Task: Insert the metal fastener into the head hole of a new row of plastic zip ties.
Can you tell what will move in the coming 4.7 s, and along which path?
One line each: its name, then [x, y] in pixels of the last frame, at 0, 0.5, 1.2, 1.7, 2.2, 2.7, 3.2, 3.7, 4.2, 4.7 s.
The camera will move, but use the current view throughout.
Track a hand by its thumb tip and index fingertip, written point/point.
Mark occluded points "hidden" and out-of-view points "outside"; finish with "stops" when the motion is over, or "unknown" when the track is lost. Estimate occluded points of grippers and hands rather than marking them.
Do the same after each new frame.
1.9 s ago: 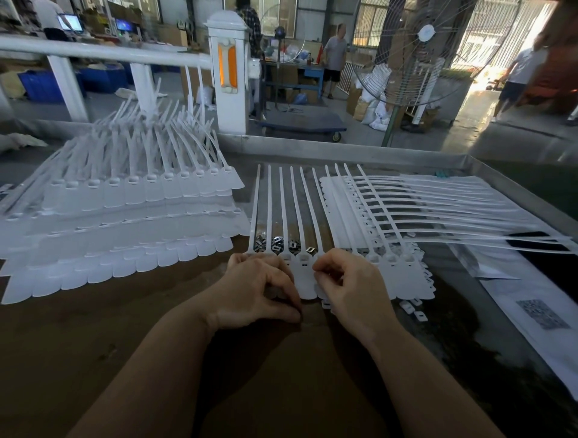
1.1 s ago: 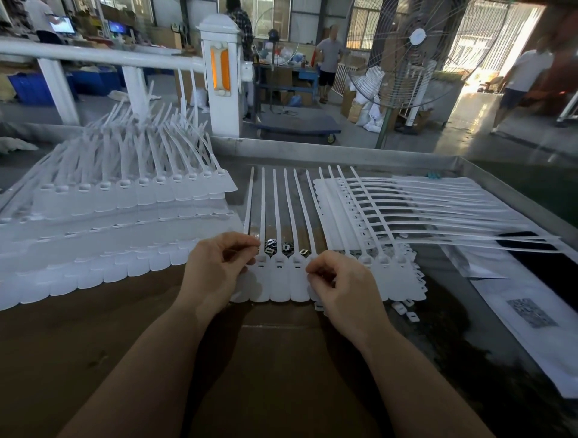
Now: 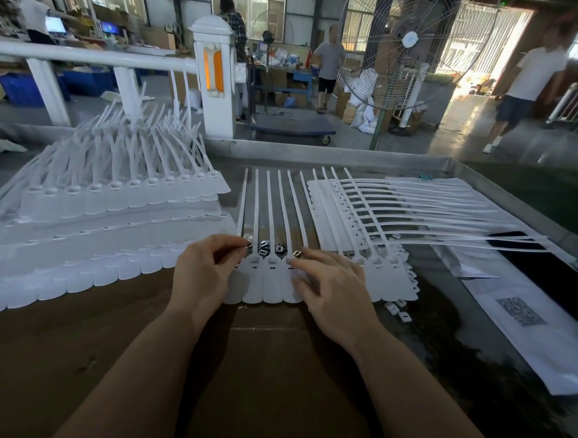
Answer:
small metal fastener: [248, 247] [244, 247] [251, 257] [251, 265] [250, 269] stops
left hand: [244, 246]/[249, 239] [241, 246]/[244, 242] [249, 253]/[248, 246] [252, 260]/[252, 254] [240, 255]/[252, 251] [261, 255]/[267, 248] [267, 261]/[268, 256] [266, 259]/[269, 252] [265, 256]/[268, 240] [254, 258]/[252, 245]
right hand: [291, 273]/[284, 249] [293, 273]/[284, 259] [294, 276]/[283, 263] stops

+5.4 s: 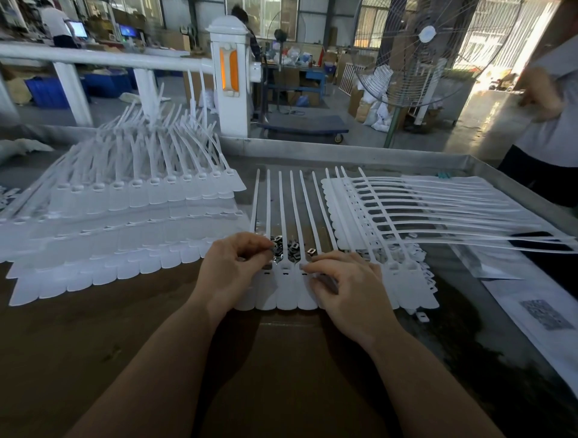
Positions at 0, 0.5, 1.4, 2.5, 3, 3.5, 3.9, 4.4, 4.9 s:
small metal fastener: [274, 249] [276, 250] [279, 254] [282, 263] [282, 264] [284, 267] stops
left hand: [272, 252]/[275, 244] [272, 253]/[278, 247] [278, 254]/[283, 247] [280, 257]/[283, 256] [278, 254]/[282, 253] [284, 259]/[283, 256] [273, 253]/[286, 257] [271, 258]/[290, 264] [273, 254]/[279, 250]

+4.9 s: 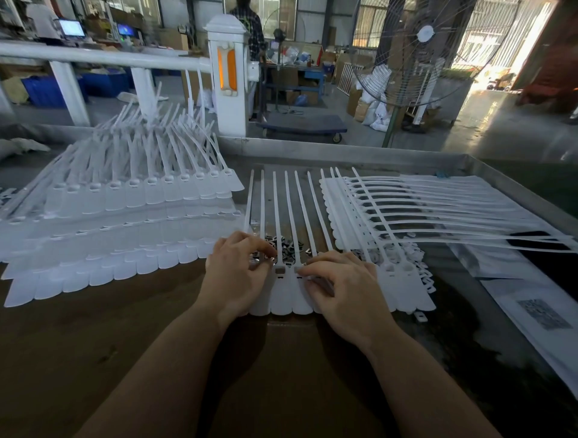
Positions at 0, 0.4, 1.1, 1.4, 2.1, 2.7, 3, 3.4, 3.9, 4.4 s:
small metal fastener: hidden hidden hidden hidden [303, 248] [310, 261] [313, 259] [313, 264] [311, 263] [295, 248]
left hand: [270, 255]/[277, 251] [284, 246]/[285, 237] [286, 241]/[286, 235] [286, 238]/[285, 236] [301, 244]/[301, 245] [309, 257]/[311, 256] [313, 257]/[322, 256] [309, 266]/[318, 259] [310, 264]/[314, 258] [291, 243]/[299, 246]
right hand: [305, 276]/[293, 267] [303, 274]/[292, 266] [302, 277]/[285, 263] [300, 277]/[287, 265] [306, 273]/[294, 265] [310, 264]/[308, 262] [310, 263]/[311, 263] [313, 267]/[309, 262] [314, 266]/[312, 264] [316, 270]/[311, 269]

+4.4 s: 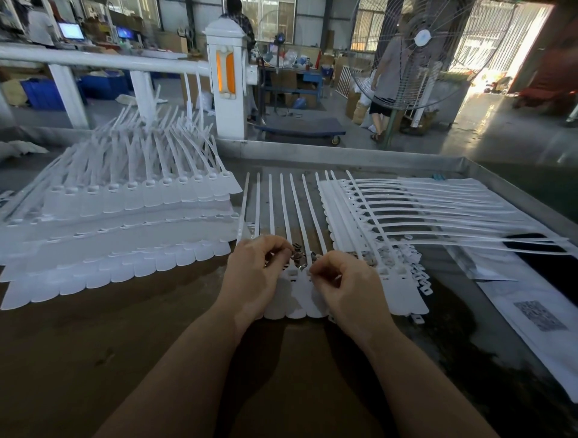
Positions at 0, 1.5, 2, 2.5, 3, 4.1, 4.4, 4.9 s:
small metal fastener: [293, 250] [294, 270] stops
left hand: [288, 245]/[296, 248] [295, 258]/[294, 252] [293, 257]/[298, 253] [275, 256]/[294, 261] [272, 250]/[277, 241] [282, 246]/[285, 233] [281, 248]/[282, 242] [280, 247]/[281, 239]

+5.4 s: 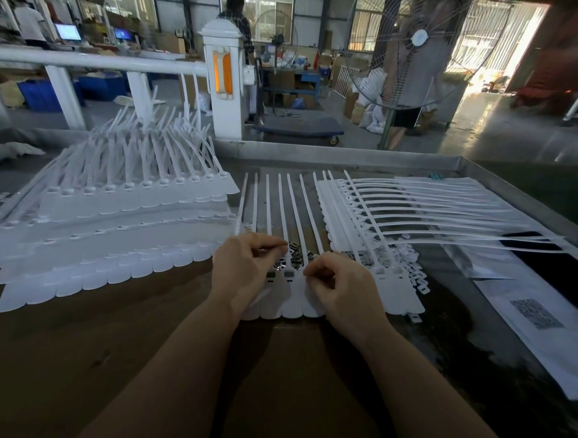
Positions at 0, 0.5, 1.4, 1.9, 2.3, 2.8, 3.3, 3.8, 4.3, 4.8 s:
small metal fastener: [286, 246] [301, 252] [304, 264] [306, 271] stops
left hand: [285, 245]/[290, 240] [297, 252]/[300, 247] [307, 255]/[305, 254] [314, 266]/[309, 268] [302, 258]/[310, 257] [300, 258]/[315, 260] [277, 244]/[279, 236] [274, 246]/[278, 238] [270, 246]/[272, 242] [269, 240]/[269, 235]
right hand: [309, 274]/[302, 273] [316, 263]/[309, 261] [327, 261]/[318, 256] [324, 260]/[317, 257] [327, 258]/[319, 255] [328, 258]/[320, 254] [327, 257]/[320, 254] [322, 259]/[315, 255] stops

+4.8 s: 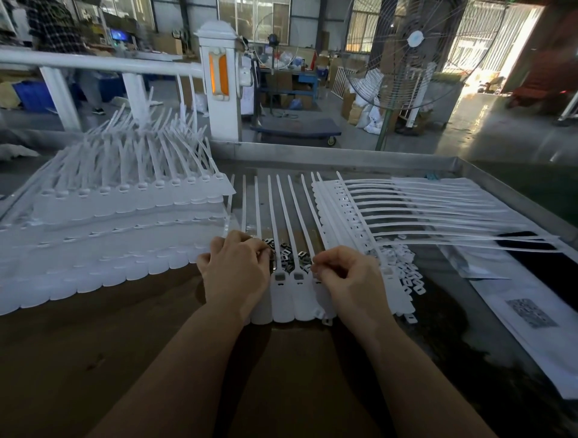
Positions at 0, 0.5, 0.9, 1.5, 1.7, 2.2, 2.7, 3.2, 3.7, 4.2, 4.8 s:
small metal fastener: hidden [303, 255] [307, 256] [311, 259] [309, 258] [311, 259] [310, 258] [310, 259] [309, 260] [305, 260] [315, 268]
left hand: [264, 243]/[264, 238] [295, 248]/[293, 245] [301, 252]/[302, 248] [307, 256]/[309, 253] [307, 257]/[309, 255] [313, 262]/[313, 261] [306, 260]/[310, 257] [307, 261]/[310, 256] [306, 258]/[308, 257] [310, 257]/[311, 260] [318, 261]/[314, 266]
right hand: [316, 262]/[309, 259] [312, 256]/[305, 252] [309, 259]/[306, 254] [316, 259]/[309, 257] [314, 260]/[310, 257] [316, 259]/[311, 257] [315, 259]/[310, 258] [314, 256]/[311, 254] [312, 262]/[312, 254] [336, 258]/[331, 253] [333, 259]/[331, 254]

